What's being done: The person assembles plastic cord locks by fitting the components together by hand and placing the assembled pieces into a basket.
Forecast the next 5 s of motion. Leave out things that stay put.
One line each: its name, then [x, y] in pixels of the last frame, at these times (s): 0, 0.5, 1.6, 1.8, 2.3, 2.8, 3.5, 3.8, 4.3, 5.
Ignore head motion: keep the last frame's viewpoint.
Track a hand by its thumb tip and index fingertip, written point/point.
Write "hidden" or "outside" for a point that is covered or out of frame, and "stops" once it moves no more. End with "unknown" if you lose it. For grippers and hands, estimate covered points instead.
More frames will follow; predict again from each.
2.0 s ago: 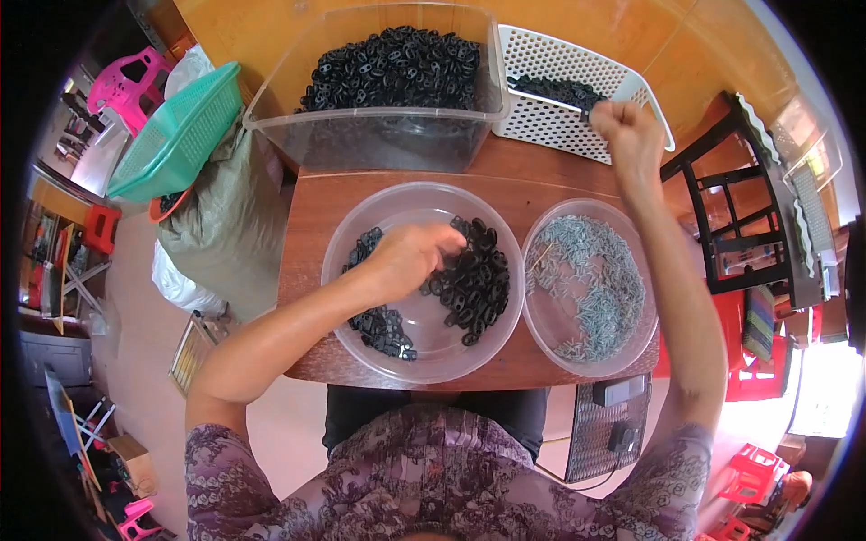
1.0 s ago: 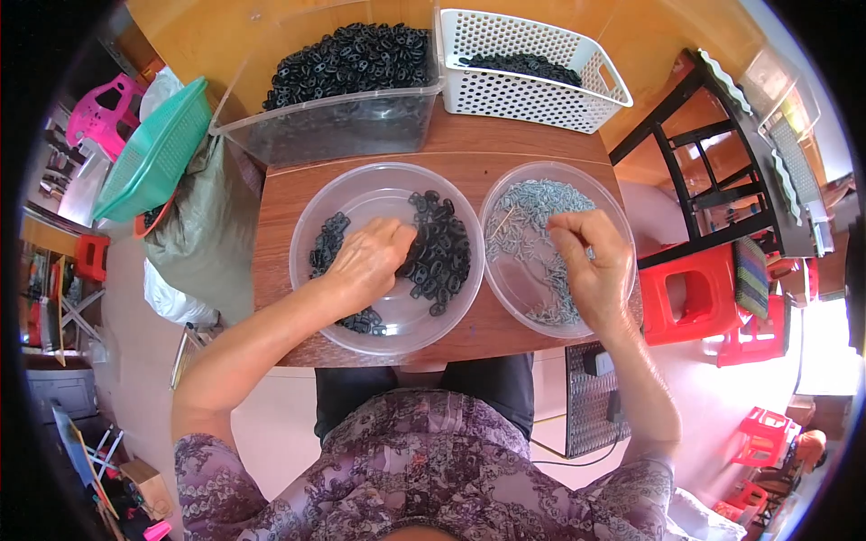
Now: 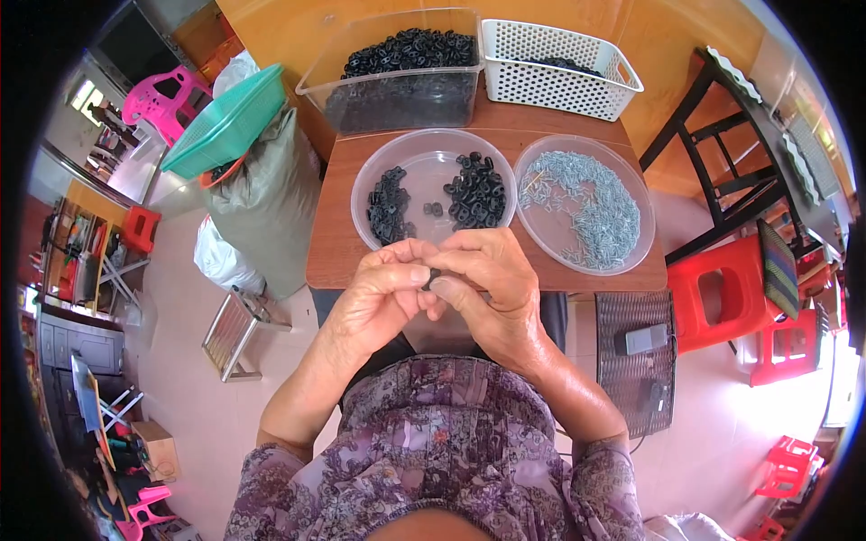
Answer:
small black plastic cord lock piece: [432, 277] [437, 304] [433, 316] [428, 259] hidden hidden hidden hidden hidden hidden
left hand: [418, 269]/[431, 254] [437, 316]/[426, 287] [428, 312]/[433, 299] [424, 261]/[425, 250] [436, 228]/[432, 217] [420, 216]/[426, 211] [428, 216]/[434, 203] [428, 214]/[433, 204] [417, 231]/[416, 223] [422, 226]/[422, 220]
right hand: [447, 286]/[437, 261] [445, 315]/[450, 296] [444, 325]/[437, 304] [517, 280]/[521, 263] [585, 223]/[585, 214] [553, 217]/[556, 210] [551, 220]/[550, 213] [542, 220]/[542, 215] [545, 216]/[538, 207] [538, 217]/[541, 216]

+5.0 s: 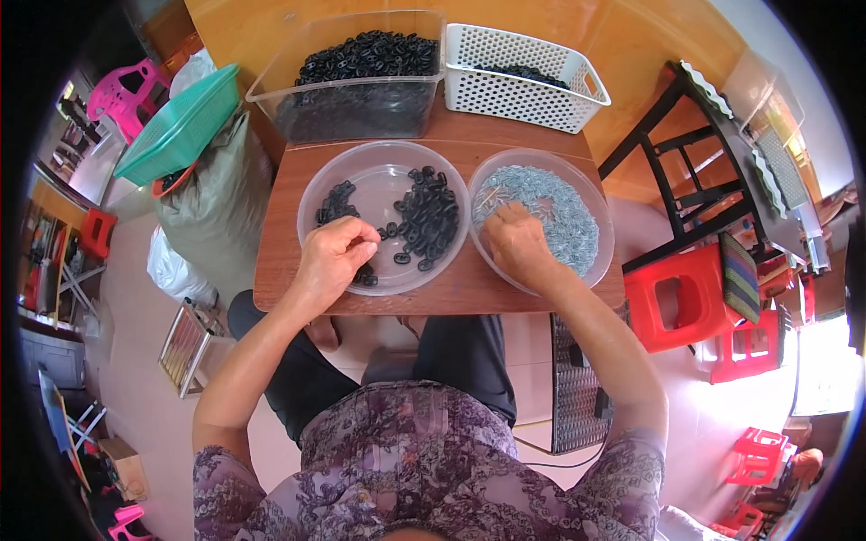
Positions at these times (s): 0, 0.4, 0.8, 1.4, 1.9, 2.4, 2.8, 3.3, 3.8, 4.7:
left hand: [371, 248]/[370, 241] [366, 252]/[365, 246] [355, 256]/[354, 250] [382, 245]/[384, 236] [441, 316]/[438, 307] [436, 335]/[437, 330] [462, 367]/[460, 359] [456, 380]/[459, 377] [450, 378]/[454, 375] [436, 369]/[438, 361]
right hand: [493, 235]/[495, 233] [495, 231]/[497, 229] [500, 232]/[501, 224] [526, 237]/[532, 234] [457, 323]/[455, 322] [452, 355]/[454, 351] [472, 382]/[475, 379] [462, 395]/[461, 392] [459, 391]/[458, 394] [443, 383]/[444, 382]

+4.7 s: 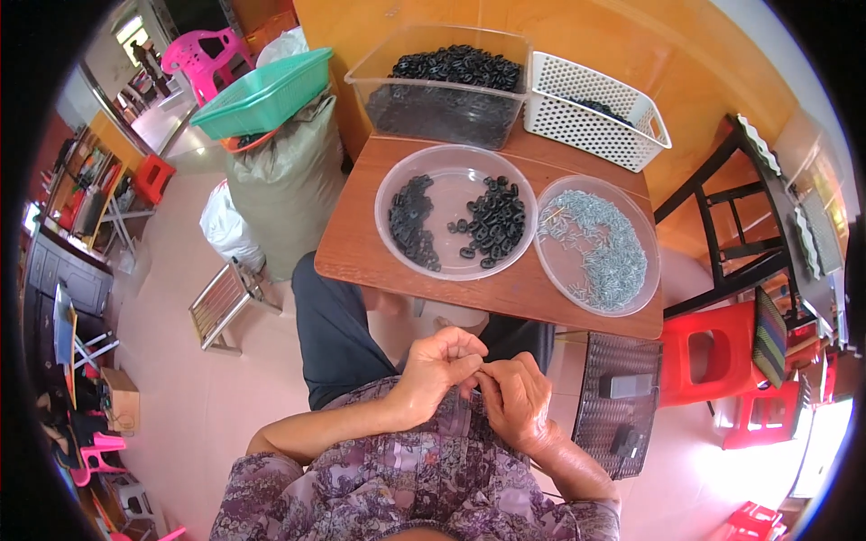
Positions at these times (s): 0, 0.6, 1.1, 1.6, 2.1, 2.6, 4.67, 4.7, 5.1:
black plastic cord lock plunger: hidden hidden hidden hidden [448, 263] [446, 238] [467, 246] [467, 247] [478, 247]
left hand: [480, 358]/[484, 352] [455, 230]/[459, 213] [455, 234]/[461, 218] [462, 240]/[464, 227] [440, 251]/[454, 256] [445, 231]/[446, 236] [466, 242]/[471, 247] [466, 243]/[472, 247] [474, 247]/[484, 246]
right hand: [484, 374]/[487, 370] [503, 332]/[511, 326] [515, 344]/[524, 337] unknown

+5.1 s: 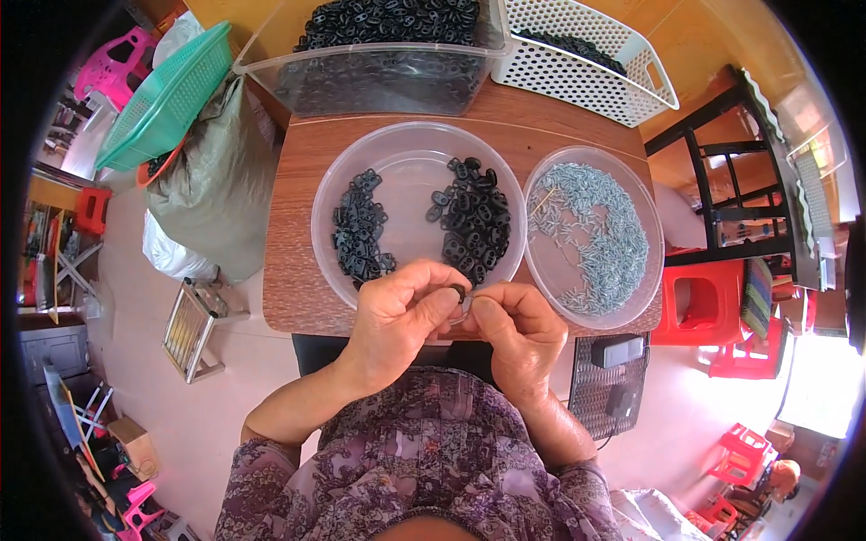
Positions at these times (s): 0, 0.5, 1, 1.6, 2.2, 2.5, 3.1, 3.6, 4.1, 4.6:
black plastic cord lock plunger: [457, 292] [469, 295] [479, 297] [456, 280] [406, 268] [402, 268] [414, 266] [431, 263] [426, 266] [416, 252]
small metal spring: [467, 303] [476, 303] hidden hidden [418, 269] [413, 269] [427, 267] [442, 266] [434, 257] [426, 247]
black oval cord lock housing: hidden hidden hidden hidden hidden hidden [462, 264] [460, 254] [445, 256] [439, 266]
left hand: [453, 295]/[465, 288] [467, 298]/[475, 293] [473, 300]/[477, 293] [452, 280]/[461, 278] [404, 269]/[411, 254] [398, 269]/[406, 252] [413, 265]/[418, 255] [427, 270]/[433, 247] [421, 273]/[427, 248] [402, 251]/[416, 235]
right hand: [484, 302]/[480, 299] [492, 300]/[487, 302] [486, 303]/[494, 305] [469, 291]/[472, 286] [495, 265]/[501, 250] [472, 255]/[459, 240] [466, 272]/[465, 255] [478, 250]/[465, 244] [463, 251]/[456, 244] [447, 280]/[444, 256]

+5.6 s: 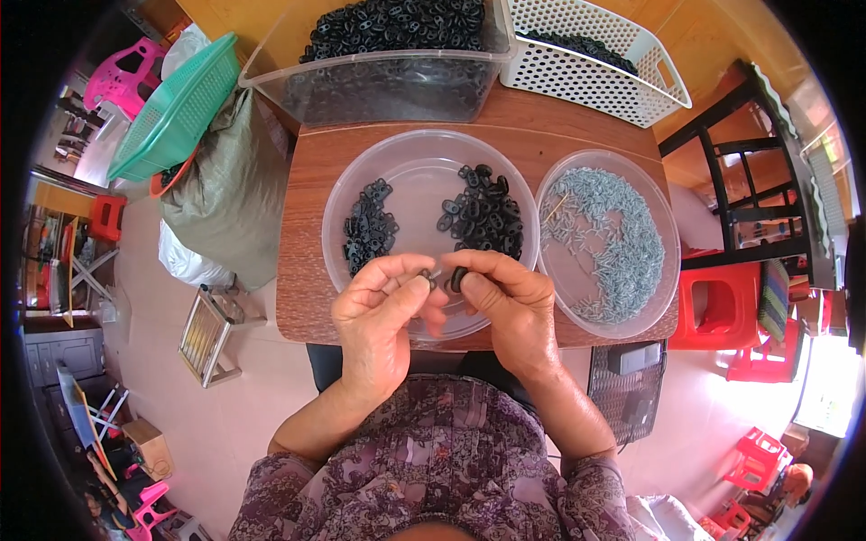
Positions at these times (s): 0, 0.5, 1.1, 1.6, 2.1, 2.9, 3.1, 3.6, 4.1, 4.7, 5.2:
black plastic cord lock plunger: [426, 279] [433, 289] [436, 290] [443, 286] [446, 287] [445, 285] [447, 288] [445, 293] [440, 295] [438, 300] [446, 299]
black oval cord lock housing: [459, 280] [456, 279] [449, 285] [449, 286] [453, 286] [452, 286] [454, 288] [451, 293] stops
left hand: [417, 279]/[425, 263] [432, 296]/[434, 275] [439, 296]/[435, 270] [444, 294]/[443, 262] [445, 292]/[451, 264] [444, 294]/[450, 266] [442, 295]/[449, 264] [441, 305]/[445, 265] [436, 309]/[436, 276] [430, 313]/[430, 279] [437, 308]/[437, 282]
right hand: [463, 285]/[454, 260] [466, 278]/[459, 261] [465, 282]/[456, 267] [462, 287]/[461, 274] [469, 296]/[466, 275] [455, 309]/[463, 278] [451, 314]/[465, 280] [451, 312]/[464, 279] [442, 310]/[463, 279] [442, 310]/[457, 283] [452, 307]/[465, 284]

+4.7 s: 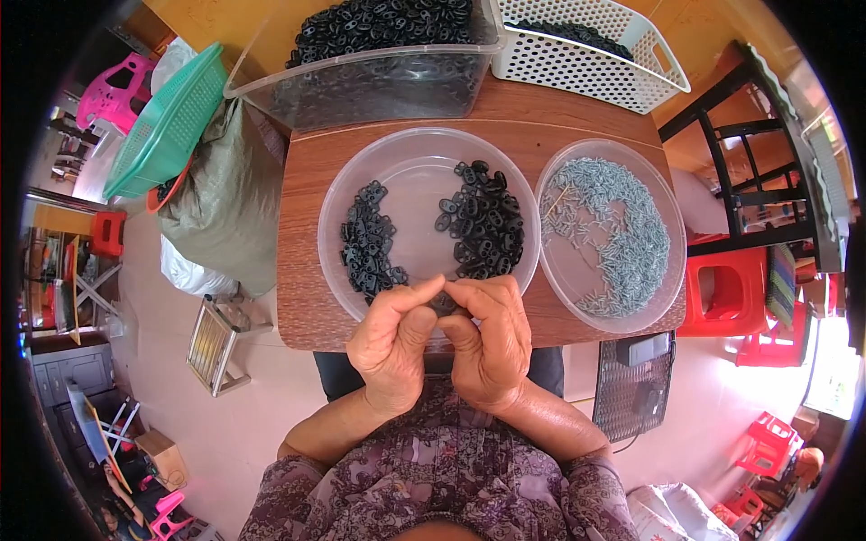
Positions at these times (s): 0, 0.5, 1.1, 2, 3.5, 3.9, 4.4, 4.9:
black oval cord lock housing: [444, 303] [451, 302] [571, 48] hidden hidden hidden hidden hidden
black plastic cord lock plunger: hidden hidden hidden hidden hidden hidden [428, 280] [446, 306]
left hand: [430, 317]/[429, 281] [437, 312]/[437, 284] [568, 40]/[564, 36] [441, 275]/[441, 262] [453, 267]/[459, 254] [451, 270]/[464, 251] [429, 282]/[435, 280] [444, 295]/[451, 296]
right hand: [443, 313]/[457, 285] [453, 309]/[465, 286] [602, 295]/[611, 278] [567, 367]/[572, 358] [528, 356]/[529, 346] [544, 342]/[550, 333] [587, 251]/[581, 240] [561, 244]/[552, 237]

